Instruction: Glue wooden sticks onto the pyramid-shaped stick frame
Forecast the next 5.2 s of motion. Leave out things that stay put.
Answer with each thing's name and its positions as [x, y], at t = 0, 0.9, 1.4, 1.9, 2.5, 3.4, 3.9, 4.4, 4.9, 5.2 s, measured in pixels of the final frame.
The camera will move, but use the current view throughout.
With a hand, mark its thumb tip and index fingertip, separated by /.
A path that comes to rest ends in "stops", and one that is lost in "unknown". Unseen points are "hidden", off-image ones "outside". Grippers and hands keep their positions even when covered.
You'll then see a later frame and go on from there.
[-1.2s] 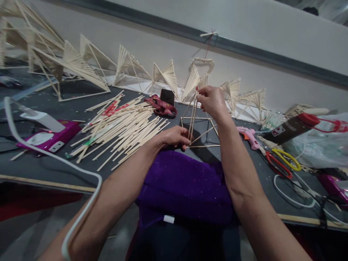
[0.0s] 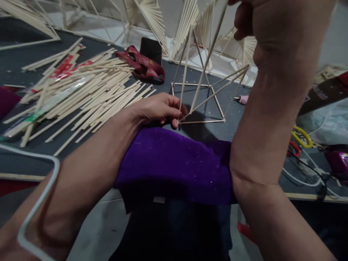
wooden stick: [209, 56] hidden hidden outside [234, 99] [232, 95] [234, 94] stops
left hand: [185, 117]/[186, 117] [184, 116]/[185, 113] [185, 117]/[184, 114] [186, 115]/[186, 112] [184, 116]/[185, 111] [183, 112]/[186, 107] stops

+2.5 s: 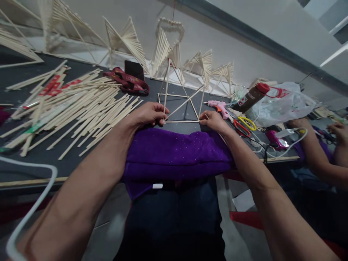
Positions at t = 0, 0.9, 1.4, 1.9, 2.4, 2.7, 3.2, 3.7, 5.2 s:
wooden stick: [202, 104] [200, 101] [201, 100] [202, 101] [202, 101] [203, 99] [204, 108] [215, 99] [172, 90]
left hand: [168, 118]/[169, 115] [167, 116]/[169, 112] [166, 116]/[168, 112] [166, 116]/[169, 112] [167, 116]/[169, 112] [166, 115]/[168, 113] [168, 118]/[170, 115] [169, 118]/[170, 114] [171, 104]/[173, 104]
right hand: [201, 123]/[200, 120] [200, 122]/[199, 123] [200, 121]/[200, 119] [200, 122]/[201, 124] [206, 121]/[206, 120] [209, 117]/[207, 112] [202, 125]/[201, 125] [229, 98]/[224, 107] unknown

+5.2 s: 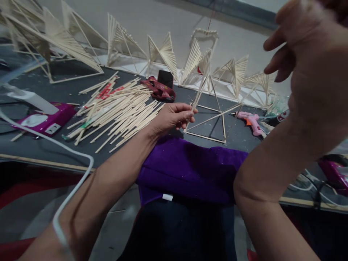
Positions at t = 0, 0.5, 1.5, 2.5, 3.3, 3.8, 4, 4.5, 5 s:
wooden stick: [198, 98] [211, 72] [191, 99] [196, 108] stops
pink hot glue gun: [251, 120] [251, 120] [251, 120] [251, 120] [292, 74] [272, 42] [269, 47] [249, 68] [247, 67]
left hand: [195, 113]/[197, 112] [199, 115]/[200, 114] [194, 118]/[193, 117] [197, 119]/[196, 119] [198, 119]/[195, 120] [198, 115]/[196, 118] stops

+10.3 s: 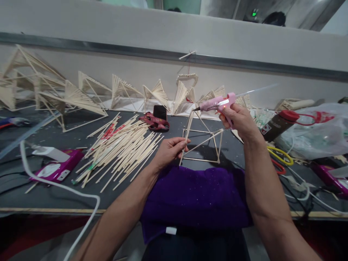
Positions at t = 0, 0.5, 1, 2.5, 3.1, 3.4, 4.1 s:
pink hot glue gun: [220, 104] [222, 104] [219, 105] [245, 132] [248, 133] [247, 133] [249, 136]
left hand: [188, 142]/[191, 143] [188, 141]/[189, 142] [188, 141]/[189, 143] [190, 143]/[189, 144] [189, 143]/[189, 143] [189, 143]/[188, 143] [193, 136]/[191, 138]
right hand: [221, 108]/[221, 114] [221, 107]/[223, 115] [219, 108]/[221, 115] [249, 135]/[248, 135] [250, 141]/[250, 138] [248, 142]/[247, 139] [208, 106]/[205, 106]

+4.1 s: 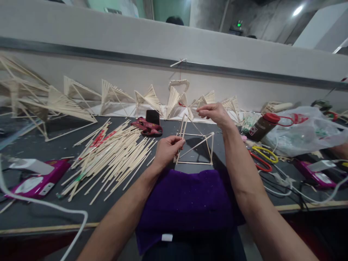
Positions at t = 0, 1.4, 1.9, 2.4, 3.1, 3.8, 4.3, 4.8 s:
left hand: [187, 141]/[185, 143] [185, 141]/[184, 143] [185, 141]/[184, 143] [185, 141]/[184, 143] [185, 142]/[183, 146] [186, 146]/[185, 146] [180, 150]/[179, 150] [182, 157]/[182, 151]
right hand: [199, 112]/[197, 111] [188, 113]/[188, 119] [187, 114]/[189, 120] [187, 114]/[187, 118] stops

